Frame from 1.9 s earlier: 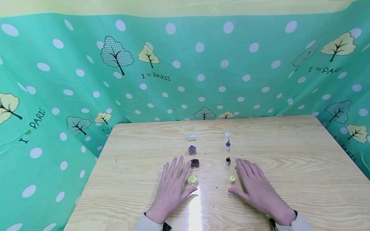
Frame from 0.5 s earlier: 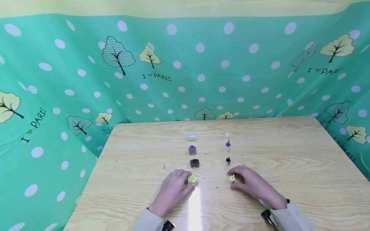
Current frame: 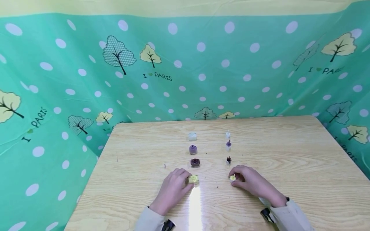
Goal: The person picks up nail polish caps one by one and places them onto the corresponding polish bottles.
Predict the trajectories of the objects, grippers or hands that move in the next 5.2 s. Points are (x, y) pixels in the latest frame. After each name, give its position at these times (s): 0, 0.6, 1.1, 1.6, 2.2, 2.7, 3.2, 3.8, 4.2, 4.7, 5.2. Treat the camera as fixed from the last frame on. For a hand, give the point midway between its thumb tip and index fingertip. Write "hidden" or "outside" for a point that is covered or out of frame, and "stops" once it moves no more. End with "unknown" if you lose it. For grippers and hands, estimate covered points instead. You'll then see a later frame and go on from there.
yellow nail polish bottle: (194, 180) (193, 179) (193, 175) (192, 174) (195, 173) (197, 174) (200, 175) (201, 176) stops
white cap with yellow brush: (233, 178) (235, 177) (232, 173) (230, 172) (224, 171) (220, 173) (218, 174) (215, 174) (213, 174) stops
left hand: (190, 182) (190, 182) (189, 178) (190, 177) (193, 176) (194, 177) (197, 178) (198, 179) (199, 179) stops
right hand: (229, 182) (231, 181) (229, 177) (226, 176) (221, 174) (217, 176) (215, 177) (211, 178) stops

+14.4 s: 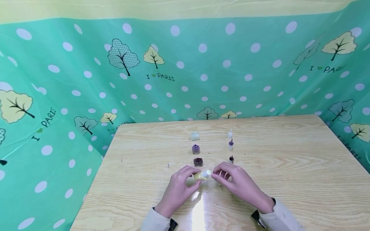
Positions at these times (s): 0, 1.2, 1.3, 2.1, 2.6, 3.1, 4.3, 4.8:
yellow nail polish bottle: (199, 176) (197, 184) stops
white cap with yellow brush: (206, 173) (197, 180) stops
left hand: (199, 179) (194, 186) (193, 186) (188, 183) (187, 176) (188, 170) (194, 164) (194, 165)
right hand: (210, 177) (218, 178) (218, 177) (227, 171) (233, 166) (233, 164) (229, 163) (229, 163)

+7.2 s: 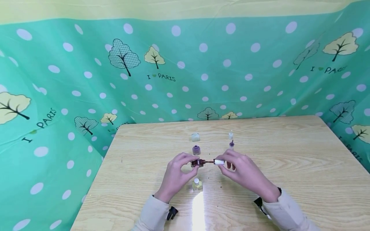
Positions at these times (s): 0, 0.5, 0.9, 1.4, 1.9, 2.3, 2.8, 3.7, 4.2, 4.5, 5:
white cap with dark red brush: (219, 162) (216, 163) (214, 164) (212, 165) stops
right hand: (216, 165) (213, 167) stops

